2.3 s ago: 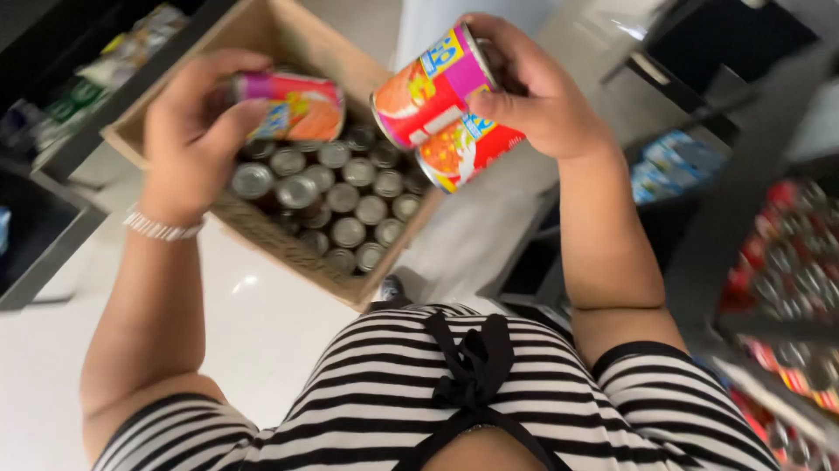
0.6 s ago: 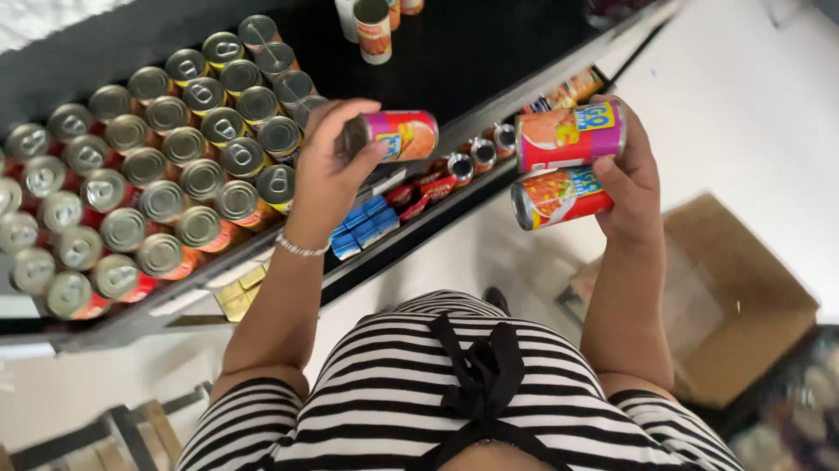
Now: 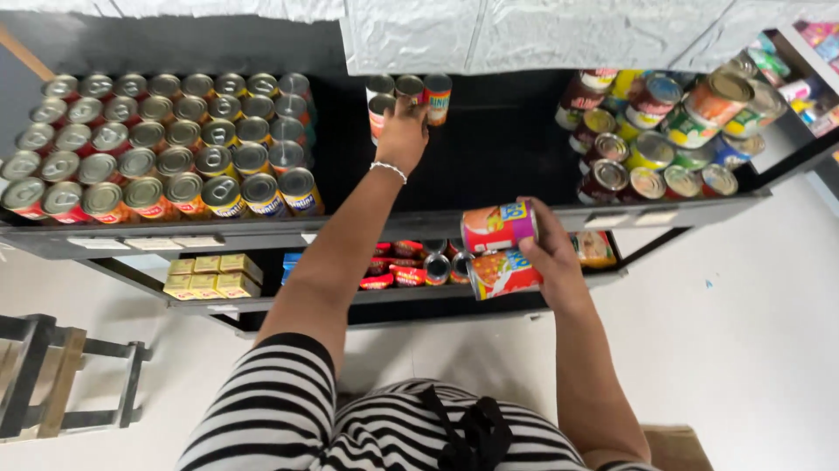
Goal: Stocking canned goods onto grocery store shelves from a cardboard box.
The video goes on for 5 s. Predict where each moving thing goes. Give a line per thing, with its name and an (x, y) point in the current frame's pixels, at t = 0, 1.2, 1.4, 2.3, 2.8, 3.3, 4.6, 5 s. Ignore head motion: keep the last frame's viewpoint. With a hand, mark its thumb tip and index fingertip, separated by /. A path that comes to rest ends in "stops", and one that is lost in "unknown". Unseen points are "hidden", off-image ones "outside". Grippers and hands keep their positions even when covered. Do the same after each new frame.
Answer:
large pink and red Bingo can: (499, 226) (420, 157) (412, 152) (417, 151) (417, 150) (415, 149) hidden hidden
red Bingo can: (506, 273) (459, 162) (448, 169) (445, 133) (441, 125) (438, 123) hidden hidden
left hand: (425, 128)/(429, 104) (419, 181)/(425, 139) (414, 177)/(405, 138) (419, 162)/(412, 146) (417, 163)/(409, 144) (412, 166)/(405, 144) outside outside
right hand: (525, 240)/(528, 201) (450, 139)/(458, 132) (435, 153)/(444, 141) (438, 178)/(451, 153) (435, 178)/(452, 140) (437, 173)/(450, 136) outside outside

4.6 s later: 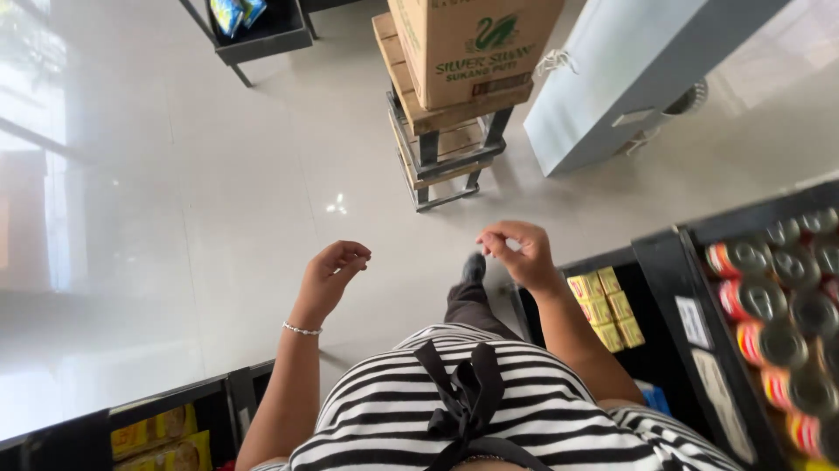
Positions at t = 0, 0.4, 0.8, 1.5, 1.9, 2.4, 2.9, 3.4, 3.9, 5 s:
red Carne Norte can: hidden outside outside outside outside outside outside (593, 204) outside outside
red corned beef can: hidden outside outside outside outside outside outside (547, 236) outside outside
yellow can: hidden outside outside outside outside outside (551, 31) (508, 349) outside outside
left hand: (363, 260)/(365, 255) (383, 100)/(384, 94) outside (436, 8)/outside (431, 11)/outside outside outside (546, 214)/(592, 240) outside outside
right hand: (485, 238)/(481, 243) outside outside outside outside outside (590, 9)/outside (509, 362)/(539, 316) outside outside

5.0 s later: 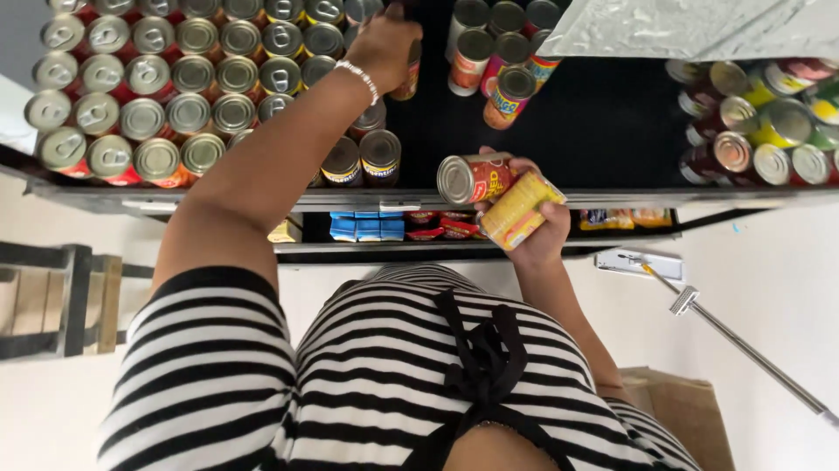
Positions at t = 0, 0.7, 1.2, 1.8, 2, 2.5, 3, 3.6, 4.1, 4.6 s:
red Carne Norte can: (406, 72) (417, 49) (417, 49) (417, 49) (417, 49) hidden hidden hidden hidden hidden
red corned beef can: (475, 177) (470, 153) (440, 86) (429, 87) (424, 88) (424, 88) (424, 88) hidden hidden hidden
yellow can: (520, 211) (511, 164) (494, 135) (486, 173) (485, 164) (458, 62) (441, 38) (435, 28) hidden hidden
left hand: (404, 78)/(419, 39) (435, 181)/(492, 139) (418, 91)/(446, 66) (424, 67)/(450, 58) (479, 142)/(519, 107) (451, 79)/(473, 21) (440, 21)/outside (427, 83)/(425, 40) (170, 378)/(172, 358) outside
right hand: (548, 204)/(511, 162) (538, 144)/(503, 125) (516, 110)/(487, 96) (515, 141)/(452, 133) (511, 124)/(466, 112) (527, 120)/(495, 96) (524, 124)/(504, 97) (485, 146)/(465, 142) (181, 283)/(179, 296) outside

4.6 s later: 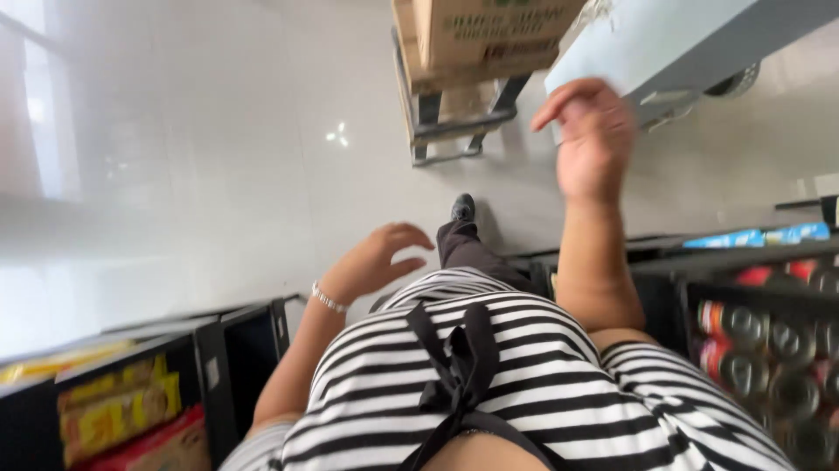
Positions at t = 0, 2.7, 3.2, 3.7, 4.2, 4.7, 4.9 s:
left hand: (425, 265)/(432, 251) outside unknown
right hand: (576, 105)/(566, 98) outside outside outside outside outside outside

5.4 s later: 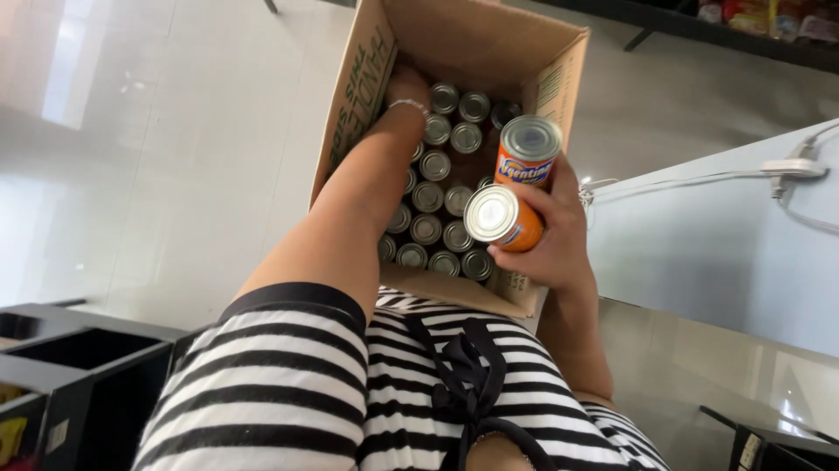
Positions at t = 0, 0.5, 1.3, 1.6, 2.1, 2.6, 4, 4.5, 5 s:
orange Argentina can: (505, 218) (560, 218) outside outside outside outside outside outside outside
orange Argentina can: (527, 154) (557, 155) outside outside outside outside outside outside outside
small orange Argentina can: hidden (430, 99) (312, 373) outside outside outside outside stops
left hand: (418, 88)/(413, 84) (425, 100)/(420, 76) (309, 346)/(381, 339) outside outside outside unknown
right hand: (495, 248)/(503, 181) (514, 247)/(549, 158) outside outside outside outside outside outside outside

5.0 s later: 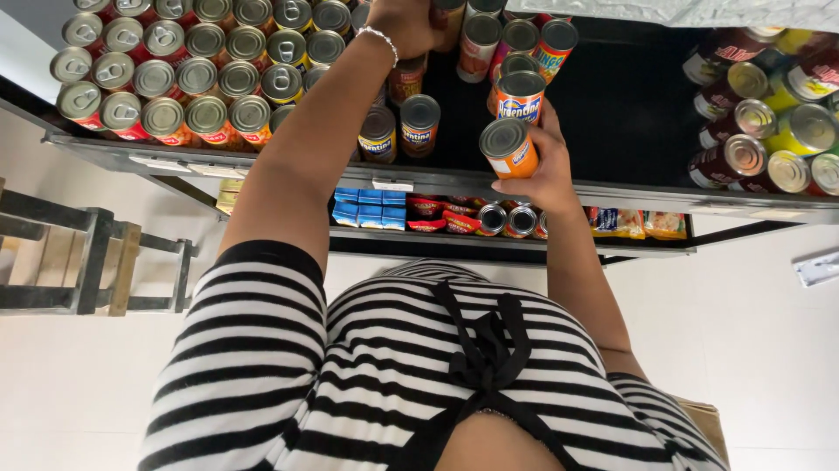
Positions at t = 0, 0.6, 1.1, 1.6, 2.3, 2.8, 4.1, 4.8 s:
red Carne Norte can: hidden (406, 68) (408, 64) (408, 64) (408, 65) (426, 106) hidden (414, 105)
red corned beef can: (408, 79) (404, 140) stops
orange Argentina can: (509, 148) (512, 148) (514, 150) (514, 154) (514, 155) (515, 154) (475, 160) (492, 110)
orange Argentina can: (518, 98) (518, 97) (520, 99) (520, 102) (518, 104) (515, 102) (467, 105) (423, 42)
small orange Argentina can: (419, 126) (419, 126) (433, 145) (424, 106) (406, 32) (406, 32) (406, 32) hidden
left hand: (444, 42)/(429, 15) (431, 78)/(427, 57) (411, 161)/(448, 147) unknown
right hand: (499, 188)/(503, 137) (499, 190)/(503, 135) (503, 193)/(505, 137) (503, 196)/(505, 142) (505, 198)/(504, 147) (506, 195)/(506, 140) (471, 201)/(469, 143) (460, 133)/(489, 96)

